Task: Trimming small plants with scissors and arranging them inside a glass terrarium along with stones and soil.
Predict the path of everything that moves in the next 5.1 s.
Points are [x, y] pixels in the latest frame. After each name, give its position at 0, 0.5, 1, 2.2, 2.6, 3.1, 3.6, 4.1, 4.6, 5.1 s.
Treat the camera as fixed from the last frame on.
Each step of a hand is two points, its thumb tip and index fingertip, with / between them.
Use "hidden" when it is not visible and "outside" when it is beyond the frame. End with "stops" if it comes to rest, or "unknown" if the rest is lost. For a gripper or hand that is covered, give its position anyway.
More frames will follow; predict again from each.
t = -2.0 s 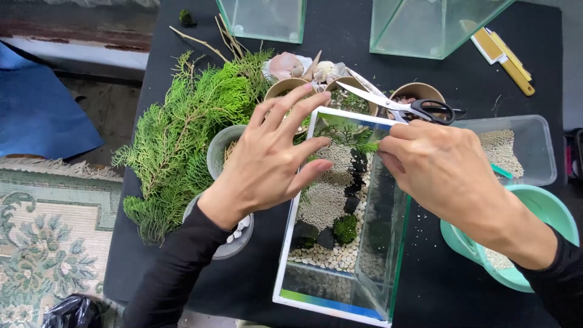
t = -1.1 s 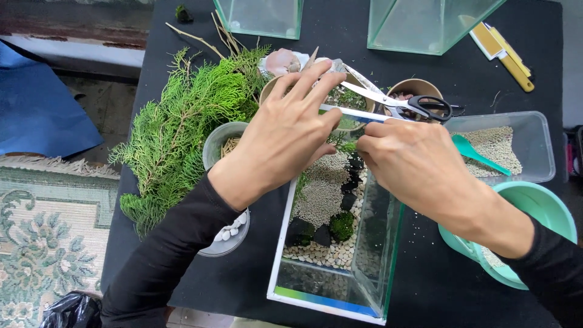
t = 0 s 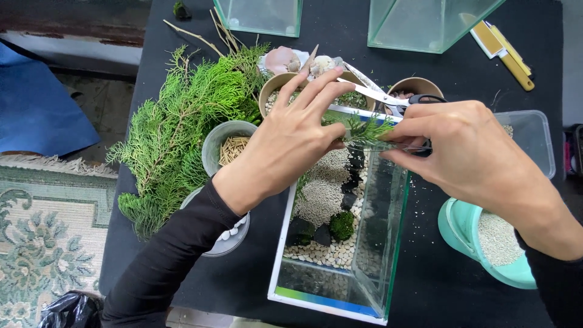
small green conifer sprig: [364, 131] [364, 130] [348, 132] [371, 128] [376, 128] [380, 133] [378, 136] [380, 134] [378, 134] [371, 133]
metal tweezers: [406, 148] [406, 144] hidden [410, 140] [413, 137] [418, 134] [418, 132] [419, 130] [418, 131] [410, 136]
left hand: [334, 140]/[330, 140] [336, 140]/[328, 142] [325, 145]/[297, 152] [346, 144]/[331, 141] [346, 136]/[330, 135] [332, 130]/[327, 136] [335, 133]/[332, 136] [327, 129]/[326, 138] [327, 128]/[325, 138] [346, 139]/[320, 133]
right hand: [386, 156]/[382, 141] [388, 149]/[385, 142] [372, 146]/[374, 151] [391, 150]/[395, 141] [392, 153]/[391, 130] [402, 157]/[402, 135] [402, 158]/[386, 119] [399, 147]/[395, 126] [397, 146]/[390, 128] [394, 143]/[389, 132]

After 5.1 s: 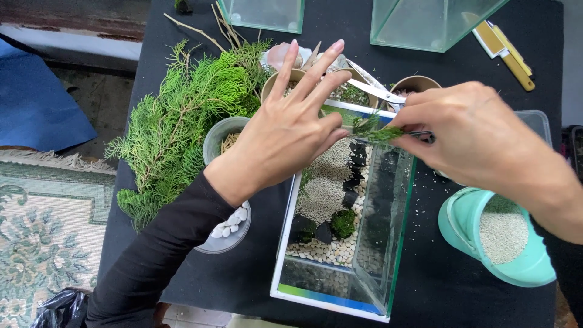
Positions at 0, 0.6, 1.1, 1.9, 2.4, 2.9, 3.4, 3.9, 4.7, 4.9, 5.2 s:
small green conifer sprig: [375, 131] [350, 140] [345, 137] [339, 132] [336, 133] hidden hidden hidden hidden [359, 130] hidden
left hand: [350, 136]/[324, 130] [357, 138]/[318, 137] [357, 133]/[314, 138] [336, 127]/[311, 127] [316, 126]/[304, 136] [317, 122]/[317, 131] [338, 118]/[333, 123] [333, 124]/[331, 123] [337, 140]/[321, 136] [338, 138]/[319, 136] [336, 139]/[317, 140]
right hand: [397, 141]/[393, 130] [370, 142]/[372, 147] [369, 148]/[360, 134] [362, 144]/[359, 154] [353, 147]/[355, 159] [354, 144]/[352, 155] [360, 144]/[355, 161] [357, 142]/[353, 158] [377, 139]/[371, 144] [385, 144]/[382, 153] [376, 146]/[365, 159]

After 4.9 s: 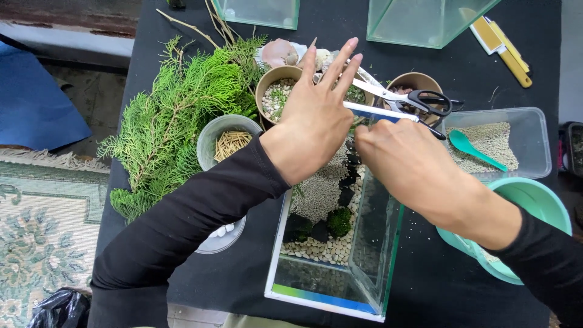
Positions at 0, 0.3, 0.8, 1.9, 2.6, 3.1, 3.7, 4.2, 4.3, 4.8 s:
small green conifer sprig: [355, 127] hidden hidden hidden hidden [355, 127] [337, 119] stops
metal tweezers: hidden hidden hidden hidden hidden [355, 148] [358, 143] [416, 179] [419, 191] [415, 194]
left hand: [335, 135]/[315, 133] [333, 136]/[313, 138] [331, 137]/[316, 135] [329, 134]/[317, 132] [332, 132]/[315, 135] [321, 130]/[321, 132] [316, 114]/[310, 129] [230, 105]/[226, 80] [198, 111]/[194, 89] [179, 122]/[169, 109]
right hand: [382, 141]/[379, 150] [373, 143]/[362, 156] [378, 140]/[359, 145] [380, 132]/[363, 131] [376, 139]/[362, 143] [386, 153]/[379, 160] [380, 151]/[374, 152] [443, 196]/[432, 189] [431, 205]/[433, 197] [416, 206]/[430, 192]

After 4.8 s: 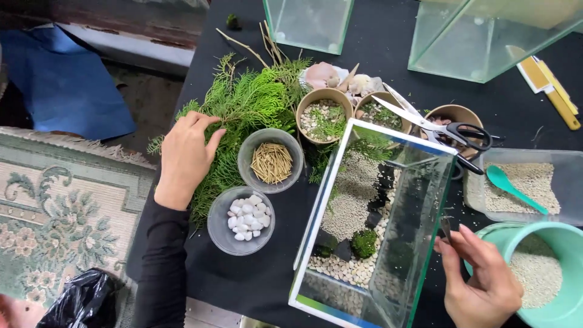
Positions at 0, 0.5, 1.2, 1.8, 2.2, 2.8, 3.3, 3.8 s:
metal tweezers: [445, 228] [443, 229] [450, 229] [497, 193] [416, 115] hidden hidden hidden
large green conifer branch: [228, 118] [229, 117] [233, 96] [249, 81] [271, 79] [294, 74] [306, 61] [338, 30]
left hand: [223, 131]/[216, 119] [220, 128]/[217, 124] [230, 104]/[228, 99] [243, 87]/[242, 84] [273, 85]/[271, 86] [295, 87]/[296, 87] [301, 103]/[301, 92] [286, 90]/[269, 78]
right hand: [445, 241]/[462, 228] [435, 244]/[453, 231] [439, 244]/[463, 229] [497, 218]/[514, 193] [427, 123]/[422, 112] [334, 94]/[331, 54] [360, 54]/[357, 47] [403, 28]/[396, 2]

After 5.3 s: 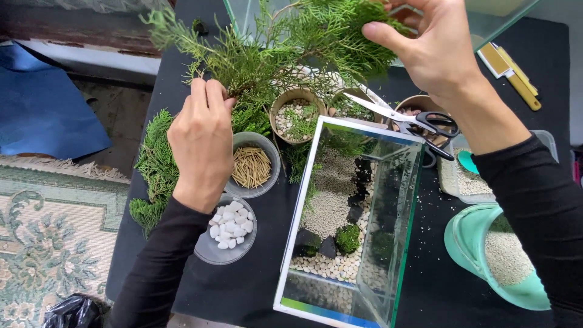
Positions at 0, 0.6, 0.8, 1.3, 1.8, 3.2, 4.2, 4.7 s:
large green conifer branch: [278, 53] [273, 57] [273, 56] [279, 62] [275, 78] [277, 78] [268, 75] [267, 76]
black-handled cutting pliers: [437, 149] [437, 149] [437, 149] [437, 149] [437, 149] [437, 149] [434, 142] [442, 130]
left hand: [234, 101]/[219, 102] [232, 99]/[218, 102] [232, 99]/[218, 103] [280, 100]/[263, 80] [268, 94]/[256, 96] [265, 92]/[256, 96] [255, 90]/[246, 91] [256, 93]/[246, 93]
right hand: [365, 29]/[377, 1] [337, 60]/[351, 41] [334, 75]/[352, 65] [319, 68]/[323, 59] [324, 50]/[305, 39] [368, 65]/[365, 37] [440, 129]/[437, 114] [473, 123]/[456, 108]

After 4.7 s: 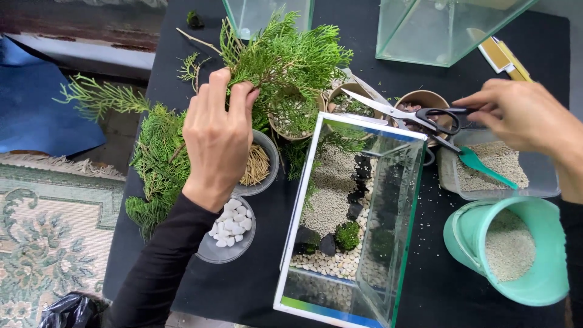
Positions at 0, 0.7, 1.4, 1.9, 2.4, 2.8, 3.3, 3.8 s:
black-handled cutting pliers: [442, 126] [479, 118] [493, 124] [493, 87] [351, 52] [324, 62] [345, 34] [344, 26]
left hand: [254, 88]/[244, 88] [254, 87]/[244, 87] [255, 88]/[245, 88] [256, 84]/[248, 84] [254, 84]/[250, 83] [250, 86]/[255, 89] [246, 85]/[252, 87] [255, 87]/[258, 88]
right hand: [473, 119]/[457, 103] [515, 110]/[522, 103] [501, 154]/[507, 133] [457, 111]/[479, 101] [325, 82]/[354, 41] [329, 73]/[329, 52] [321, 80]/[329, 61] [319, 57]/[323, 35]

